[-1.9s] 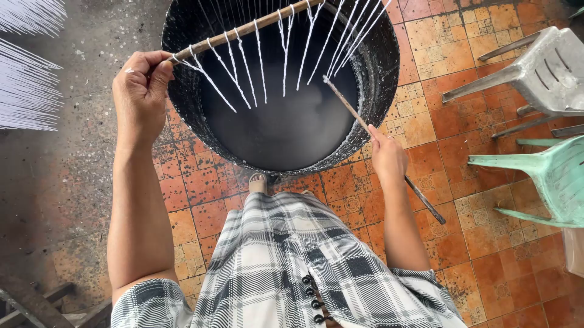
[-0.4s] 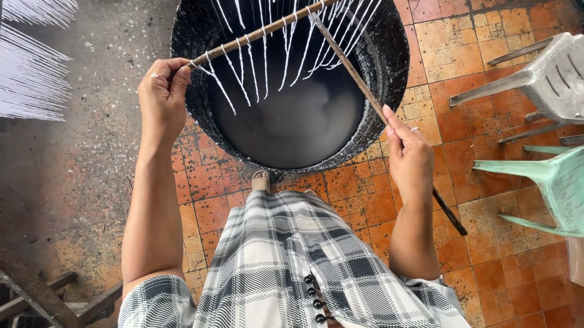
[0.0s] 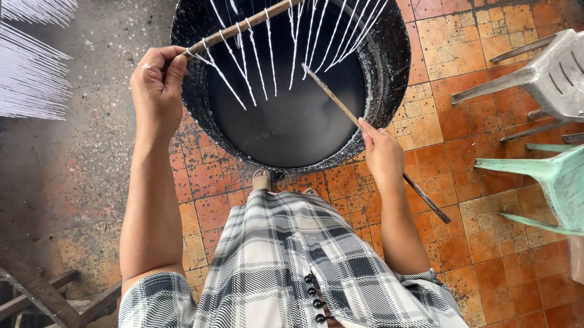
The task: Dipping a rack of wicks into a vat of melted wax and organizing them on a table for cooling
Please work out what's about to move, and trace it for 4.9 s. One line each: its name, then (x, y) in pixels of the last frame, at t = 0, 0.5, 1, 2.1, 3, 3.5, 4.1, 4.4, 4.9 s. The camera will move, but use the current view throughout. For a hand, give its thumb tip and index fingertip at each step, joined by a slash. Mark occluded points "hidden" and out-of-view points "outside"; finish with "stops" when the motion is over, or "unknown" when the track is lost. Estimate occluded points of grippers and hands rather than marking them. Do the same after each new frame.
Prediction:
wooden rod with waxed wicks: (278, 11) (281, 10) (283, 14) (286, 15) (274, 16) (288, 14) (288, 17) (285, 17) (312, 18)
thin wooden stick: (376, 142) (380, 157) (380, 123) (357, 135) (352, 156) (342, 135) (339, 151) (341, 154) (392, 127)
left hand: (180, 57)/(188, 55) (187, 53)/(192, 51) (191, 59)/(198, 57) (202, 57)/(208, 55) (204, 48)/(211, 46) (209, 50)/(218, 49) (211, 52)/(218, 51) (210, 50)/(218, 49) (213, 59)/(220, 57)
right hand: (366, 135)/(363, 121) (362, 147)/(356, 137) (379, 127)/(373, 109) (362, 145)/(355, 125) (334, 148)/(327, 142) (352, 148)/(343, 125) (329, 144)/(321, 132) (326, 146)/(319, 139) (403, 149)/(397, 143)

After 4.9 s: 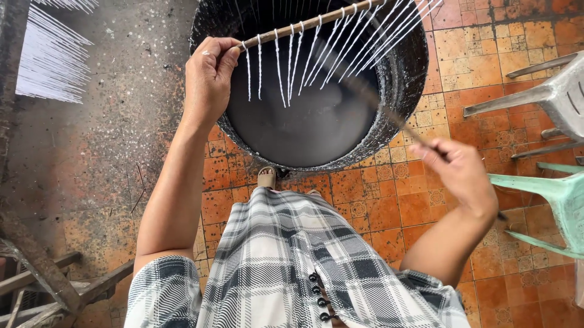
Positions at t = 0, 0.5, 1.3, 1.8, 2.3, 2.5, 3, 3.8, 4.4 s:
wooden rod with waxed wicks: (336, 15) (361, 30) (367, 35) (366, 34) (365, 26) (367, 34) (366, 41) (368, 41) (363, 34)
thin wooden stick: (406, 130) (354, 48) (396, 44) (408, 66) (411, 128) (397, 114) (384, 123) (404, 151) (416, 161)
left hand: (235, 49)/(242, 48) (244, 61)/(250, 59) (245, 61)/(252, 61) (248, 62)/(254, 62) (247, 59)/(253, 58) (247, 62)/(253, 62) (248, 65)/(254, 67) (248, 69)/(253, 68) (243, 65)/(249, 64)
right hand: (416, 153)/(410, 146) (344, 57)/(344, 33) (384, 51)/(391, 25) (405, 87)/(406, 66) (416, 152)/(412, 142) (403, 141)/(400, 129) (389, 141)/(385, 132) (406, 158)/(399, 152) (403, 148)/(404, 149)

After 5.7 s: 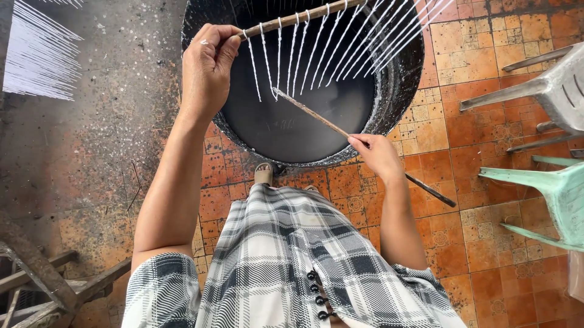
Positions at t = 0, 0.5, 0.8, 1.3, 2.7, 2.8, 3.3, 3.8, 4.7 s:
wooden rod with waxed wicks: (333, 9) (337, 9) (337, 9) (336, 16) (88, 148) (72, 170) outside outside outside
thin wooden stick: (363, 146) (360, 151) (365, 149) (374, 153) (260, 169) (209, 156) outside outside outside
left hand: (236, 37)/(243, 36) (242, 37)/(249, 37) (244, 41)/(251, 39) (254, 54)/(261, 53) outside outside outside outside outside
right hand: (350, 139)/(350, 137) (341, 141)/(343, 141) (348, 140)/(348, 139) (357, 142)/(357, 139) (242, 143)/(242, 115) (181, 138)/(186, 94) outside outside outside

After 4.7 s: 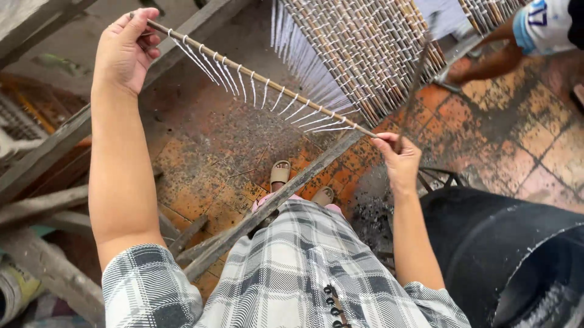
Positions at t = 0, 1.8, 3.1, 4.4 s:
wooden rod with waxed wicks: (260, 78) (311, 76) stops
thin wooden stick: (410, 100) (389, 113) outside outside
left hand: (146, 15)/(155, 14) outside outside outside
right hand: (374, 140)/(380, 136) (368, 146)/(373, 143) outside outside/(461, 316)

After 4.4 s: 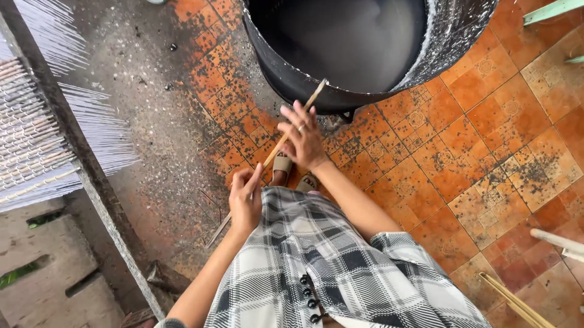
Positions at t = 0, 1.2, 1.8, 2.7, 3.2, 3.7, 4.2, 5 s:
thin wooden stick: (272, 157) (263, 84) (446, 39) outside outside outside outside outside
left hand: (258, 181)/(261, 165) (246, 111)/(249, 93) (433, 80)/(441, 64) outside outside outside outside outside
right hand: (277, 148)/(279, 129) (366, 65)/(361, 63) (440, 130)/(446, 114) outside outside outside outside outside

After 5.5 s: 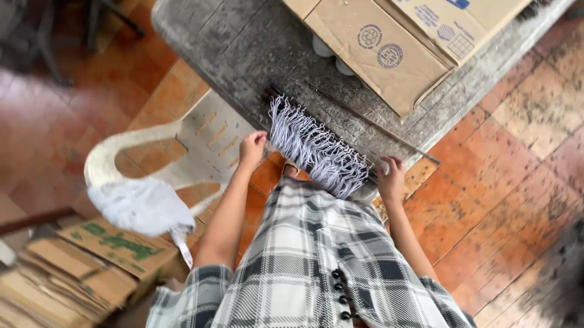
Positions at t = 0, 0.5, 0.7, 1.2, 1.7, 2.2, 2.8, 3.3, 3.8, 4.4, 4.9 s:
bunch of rods with unwaxed wicks: (318, 142) (324, 139) (324, 140) (323, 144) (322, 143) (322, 141) (322, 140) (315, 146) (316, 146) (310, 148) (313, 196)
left hand: (266, 138)/(266, 136) (271, 84)/(267, 80) (274, 83)/(267, 81) (273, 82)/(269, 82) (274, 79)/(270, 79) (274, 77)/(271, 77) (273, 74)/(270, 73) (258, 90)/(256, 83) (263, 90)/(262, 83) (256, 83)/(253, 81) (272, 146)/(266, 142)
right hand: (377, 166)/(381, 157) (380, 177)/(388, 175) (384, 180)/(394, 184) (383, 181)/(391, 183) (385, 178)/(390, 180) (386, 176)/(390, 178) (391, 176)/(394, 179) (376, 187)/(387, 189) (379, 185)/(386, 183) (374, 196)/(376, 198) (367, 261)/(368, 263)

